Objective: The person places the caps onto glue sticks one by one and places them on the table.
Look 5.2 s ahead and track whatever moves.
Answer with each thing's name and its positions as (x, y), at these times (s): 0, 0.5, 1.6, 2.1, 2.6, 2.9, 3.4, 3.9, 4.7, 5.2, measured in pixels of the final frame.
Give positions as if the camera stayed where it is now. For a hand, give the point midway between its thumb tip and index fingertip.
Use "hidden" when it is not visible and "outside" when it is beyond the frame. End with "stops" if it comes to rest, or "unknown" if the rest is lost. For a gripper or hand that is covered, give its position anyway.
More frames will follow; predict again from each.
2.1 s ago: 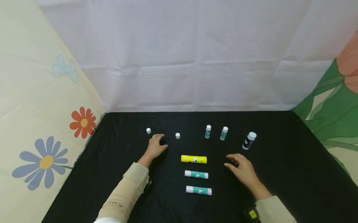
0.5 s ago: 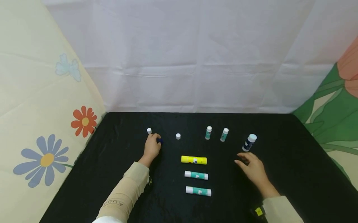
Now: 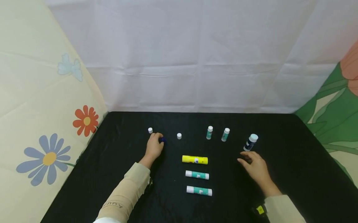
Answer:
dark blue cap: (162, 140) (162, 140) (165, 142) (166, 142) (167, 143) (169, 143) (169, 144) stops
left hand: (170, 139) (170, 139) (172, 142) (173, 143) (174, 144) (175, 144) (174, 145) (174, 145) stops
right hand: (248, 157) (252, 154) (258, 150) (260, 149) (262, 148) (262, 147) (261, 146) (261, 144) (259, 142) (256, 144)

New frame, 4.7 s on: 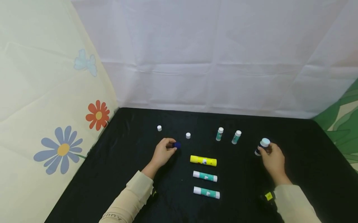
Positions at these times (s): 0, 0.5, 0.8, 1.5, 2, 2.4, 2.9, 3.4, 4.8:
dark blue cap: (177, 145) (178, 146) (178, 147) (180, 148) (181, 148) (182, 148) (183, 149) (184, 150) (188, 151)
dark blue glue stick: (262, 147) (258, 149) (257, 150) (252, 151) (249, 152) (247, 152) (244, 154) (240, 155) (233, 159)
left hand: (183, 146) (185, 147) (185, 147) (186, 148) (187, 148) (188, 148) (189, 150) (189, 150) (194, 152)
right hand: (272, 147) (268, 149) (267, 150) (262, 151) (258, 151) (254, 153) (250, 154) (246, 155) (239, 158)

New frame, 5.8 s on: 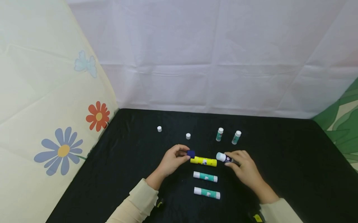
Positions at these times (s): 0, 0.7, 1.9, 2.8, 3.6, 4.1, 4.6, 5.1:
dark blue cap: (191, 154) (194, 155) (200, 160) (202, 162) (203, 164) stops
dark blue glue stick: (228, 160) (224, 162) (218, 164) hidden (215, 166) stops
left hand: (196, 154) (199, 156) (205, 160) (208, 162) (209, 164) stops
right hand: (233, 159) (229, 161) (223, 164) unknown

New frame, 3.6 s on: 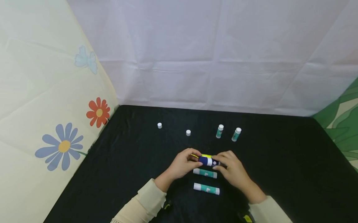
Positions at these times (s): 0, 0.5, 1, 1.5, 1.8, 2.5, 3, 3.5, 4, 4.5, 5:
dark blue cap: (203, 160) (204, 161) (205, 162) (205, 161) (204, 161) (203, 161) (214, 159) (220, 159) (223, 160) stops
dark blue glue stick: (215, 163) (214, 163) (214, 164) (213, 164) (213, 163) (212, 163) (222, 164) (227, 165) (229, 166) stops
left hand: (209, 161) (210, 161) (210, 162) (210, 162) (210, 162) (208, 160) (203, 160) (199, 158) (196, 157) (195, 156) (189, 154)
right hand: (220, 163) (219, 163) (219, 164) (218, 163) (217, 164) (218, 163) (227, 164) (233, 165) (236, 167) stops

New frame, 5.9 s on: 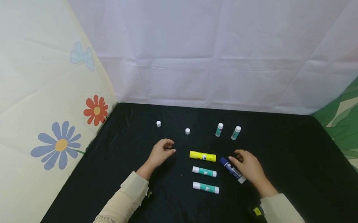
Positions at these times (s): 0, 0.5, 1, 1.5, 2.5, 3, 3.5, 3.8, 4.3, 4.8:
left hand: (181, 147) (178, 144) (174, 139) (171, 136) (167, 132) (167, 130) (167, 127) stops
right hand: (240, 155) (241, 151) (243, 147) (244, 145) (245, 141) (246, 140) (245, 137) stops

